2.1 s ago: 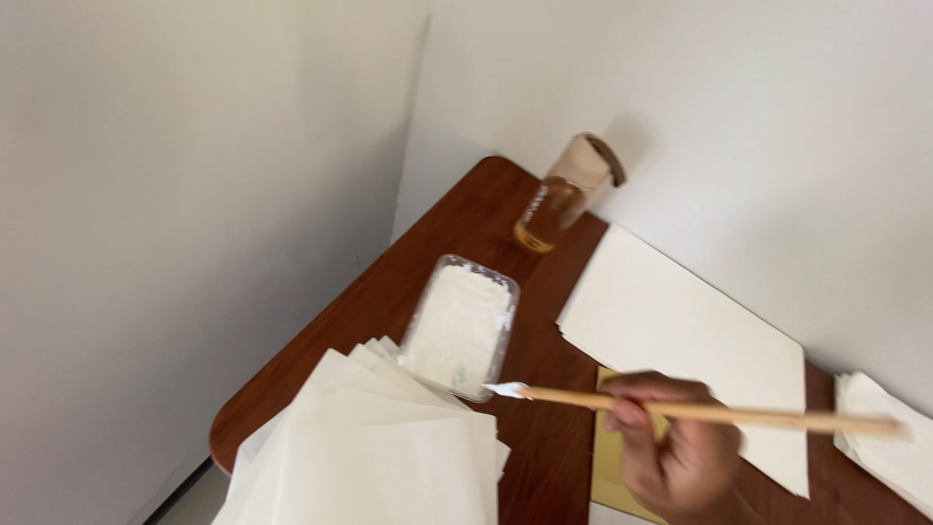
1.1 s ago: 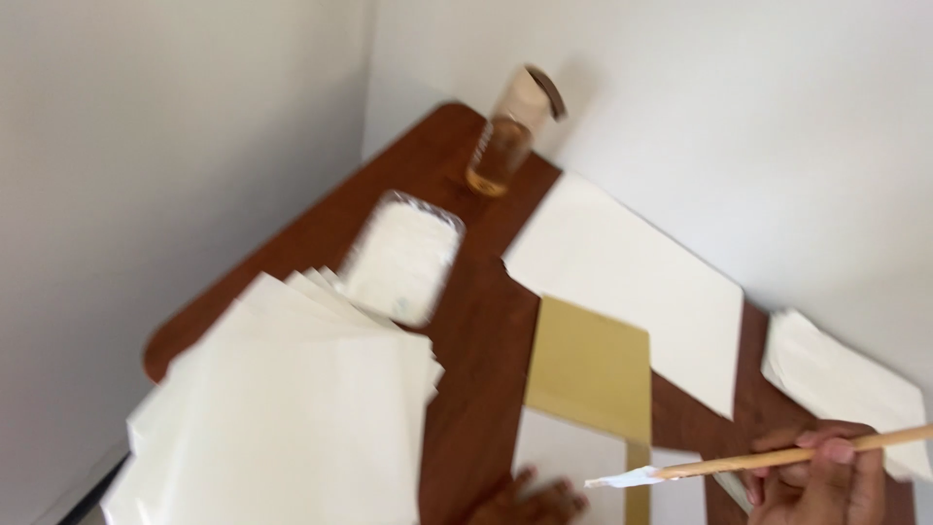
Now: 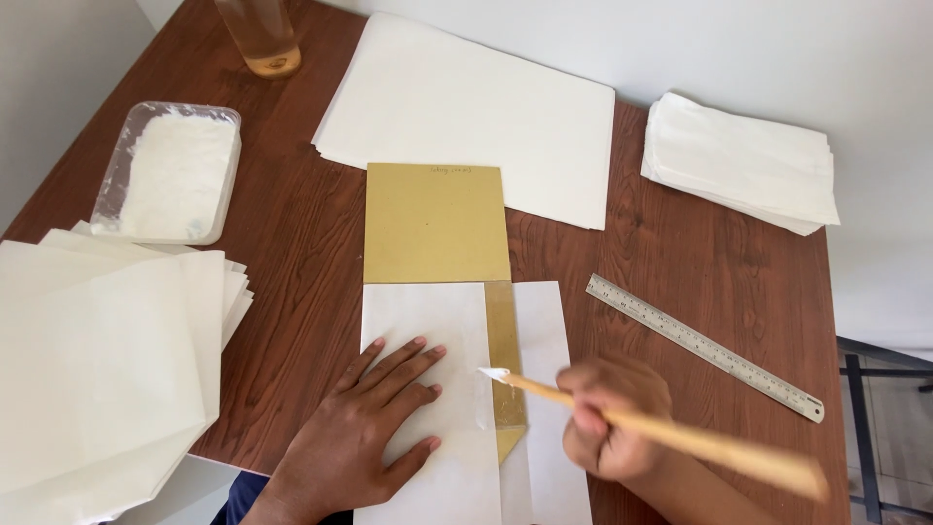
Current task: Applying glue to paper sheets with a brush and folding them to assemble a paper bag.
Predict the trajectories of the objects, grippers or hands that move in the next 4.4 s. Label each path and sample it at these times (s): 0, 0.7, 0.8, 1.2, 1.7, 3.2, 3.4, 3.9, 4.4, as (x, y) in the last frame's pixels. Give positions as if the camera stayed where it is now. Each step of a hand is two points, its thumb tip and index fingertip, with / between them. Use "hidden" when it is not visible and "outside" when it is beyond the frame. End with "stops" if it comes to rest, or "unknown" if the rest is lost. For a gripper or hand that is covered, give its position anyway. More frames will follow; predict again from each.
wooden glue brush: (620, 417) (623, 473) (588, 463) (594, 419) (612, 355) (560, 409) (552, 356) (618, 474) (630, 465)
left hand: (439, 436)/(440, 398) (437, 434)/(438, 397) (438, 434)/(438, 397) (437, 432)/(444, 366) (440, 433)/(445, 365) (451, 437)/(447, 356) stops
right hand: (585, 409)/(584, 402) (604, 480)/(595, 464) (581, 484)/(579, 466) (572, 419)/(563, 435) (581, 364)/(564, 372) (549, 411)/(531, 435) (543, 352)/(530, 382) (617, 456)/(616, 471) (594, 465)/(580, 484)

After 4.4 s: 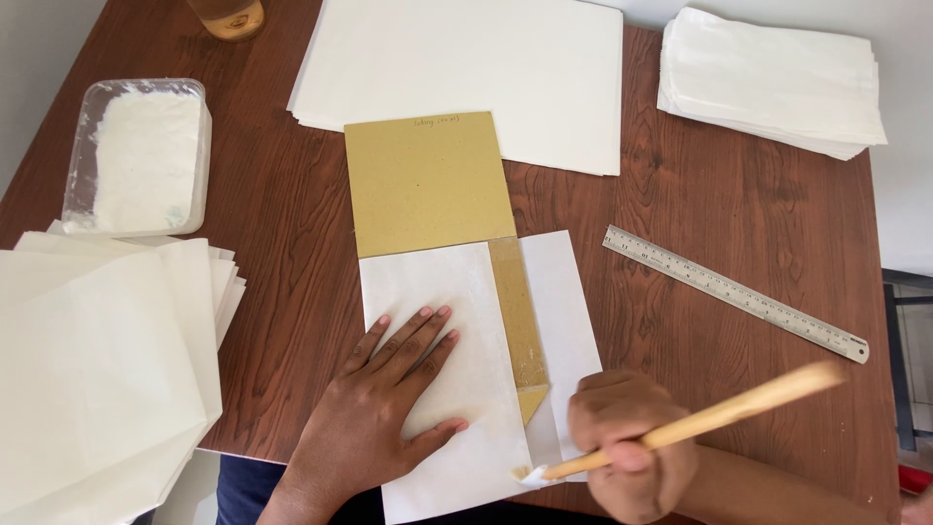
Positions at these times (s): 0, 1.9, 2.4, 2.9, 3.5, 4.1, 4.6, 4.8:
wooden glue brush: (663, 436) (300, 106) (107, 74) (121, 124) stops
white paper sheet folded into a bag: (478, 372) (478, 372) (478, 372) (478, 372) (477, 376) (452, 350) stops
yellow cardboard template: (429, 182) (429, 182) (429, 182) (429, 182) (424, 181) (446, 161) stops
right hand: (626, 451)/(609, 462) (167, 107)/(181, 117) outside/(57, 74) (475, 297)/(481, 269) (567, 435)/(593, 400) (535, 444)/(537, 428) (529, 458)/(524, 445) (505, 463)/(507, 446)

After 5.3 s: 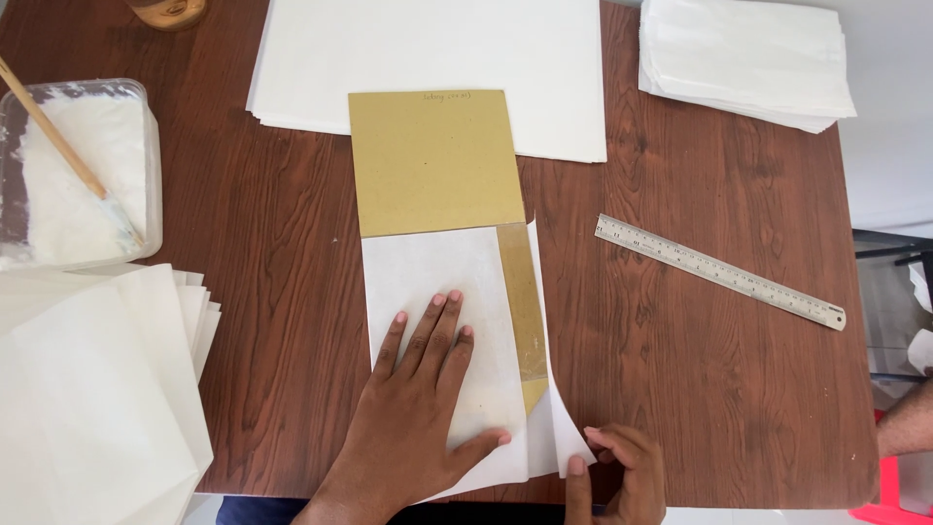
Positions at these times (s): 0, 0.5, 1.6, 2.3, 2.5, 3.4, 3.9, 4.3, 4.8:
left hand: (513, 433)/(469, 330) (512, 448)/(469, 329) (490, 404)/(469, 326) (493, 406)/(468, 328) (493, 407)/(468, 329) (491, 408)/(466, 326) (490, 410)/(465, 329) (492, 410)/(466, 328) (471, 344)/(471, 284)
right hand: (576, 451)/(591, 432) (541, 471)/(542, 467) (511, 483)/(535, 472) (559, 474)/(557, 469) (559, 483)/(559, 473) (522, 456)/(519, 472) (515, 461)/(514, 467) (513, 485)/(507, 472) (538, 398)/(548, 304)

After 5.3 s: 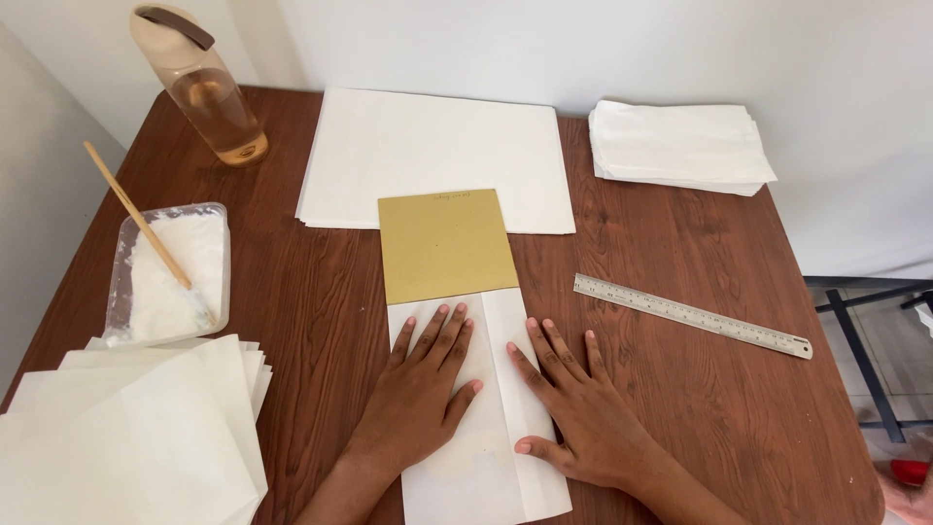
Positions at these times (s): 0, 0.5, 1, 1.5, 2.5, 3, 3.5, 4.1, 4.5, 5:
white paper sheet folded into a bag: (472, 405) (471, 408) (468, 407) (473, 407) (466, 444) (450, 437) (452, 407) (452, 406) (452, 415) (445, 416)
yellow cardboard template: (446, 244) (446, 244) (446, 244) (446, 244) (432, 303) (422, 283) (431, 250) (434, 246) (434, 258) (434, 258)
left hand: (478, 382)/(470, 322) (478, 382)/(468, 321) (478, 385)/(466, 319) (471, 335)/(482, 294) outside/(468, 497) outside/(438, 506) (447, 491)/(448, 476) (448, 496)/(437, 484) (425, 489)/(428, 508) outside/(422, 442)
right hand: (508, 448)/(509, 346) (520, 443)/(504, 342) (516, 427)/(492, 322) (514, 417)/(501, 324) outside outside/(611, 504) (546, 441)/(535, 430) (550, 441)/(540, 430) (548, 441)/(537, 431) (531, 453)/(519, 441)

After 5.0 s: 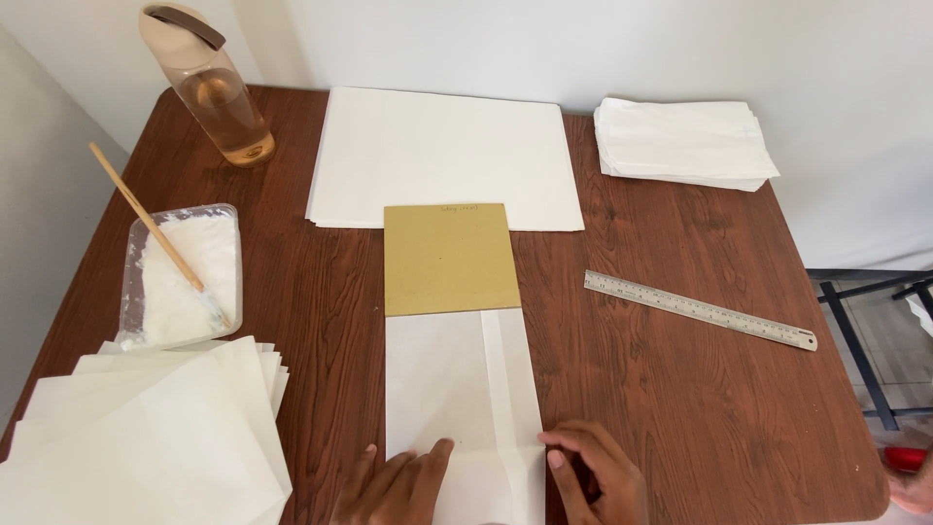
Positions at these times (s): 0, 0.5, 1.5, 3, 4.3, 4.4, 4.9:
left hand: (498, 524)/(442, 441) (448, 476)/(456, 410) (464, 392)/(456, 403) (475, 369)/(458, 381) (496, 416)/(475, 403) (489, 410)/(473, 401) (470, 370)/(461, 381)
right hand: (552, 450)/(539, 439) (491, 457)/(479, 451) (480, 401)/(484, 413) (489, 392)/(503, 406) (496, 410)/(493, 418) (496, 408)/(493, 420) (494, 404)/(494, 406)

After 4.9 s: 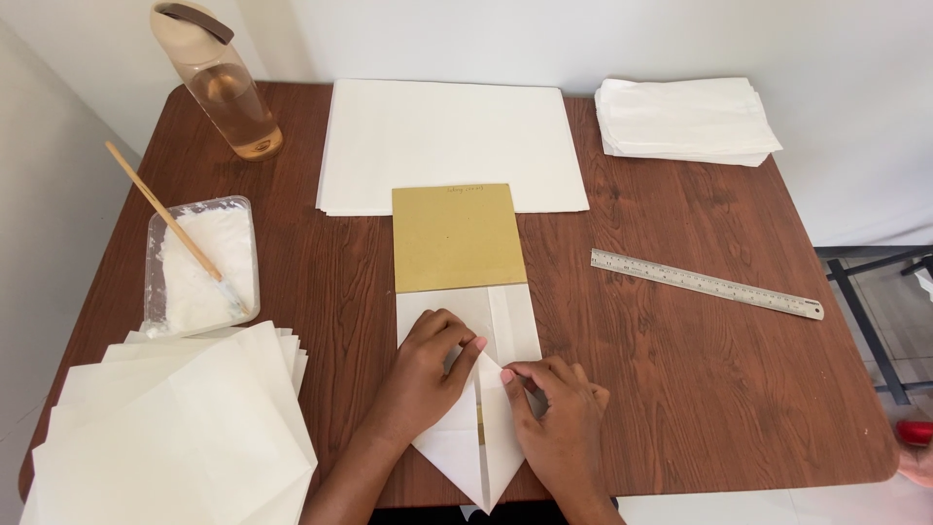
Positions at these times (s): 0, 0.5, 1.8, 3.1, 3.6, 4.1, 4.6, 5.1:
wooden glue brush: (178, 230) (178, 230) (178, 230) (178, 230) (144, 199) (268, 115) (636, 278) (613, 305)
white paper sheet folded into a bag: (472, 391) (469, 391) (484, 447) (351, 325) (351, 325) (351, 325) (433, 349) (504, 345)
yellow cardboard template: (458, 236) (458, 236) (458, 236) (458, 236) (458, 236) (458, 236) (458, 236) (448, 254)
left hand: (480, 341)/(472, 353) (473, 334)/(459, 336) (468, 405)/(481, 360) (473, 390)/(487, 356) unknown
right hand: (505, 375)/(504, 377) (478, 403)/(482, 370) (510, 467)/(519, 397) (155, 205)/(184, 201) (68, 155)/(114, 171) (217, 98)/(247, 114) (642, 232)/(638, 250) (623, 273)/(621, 285)

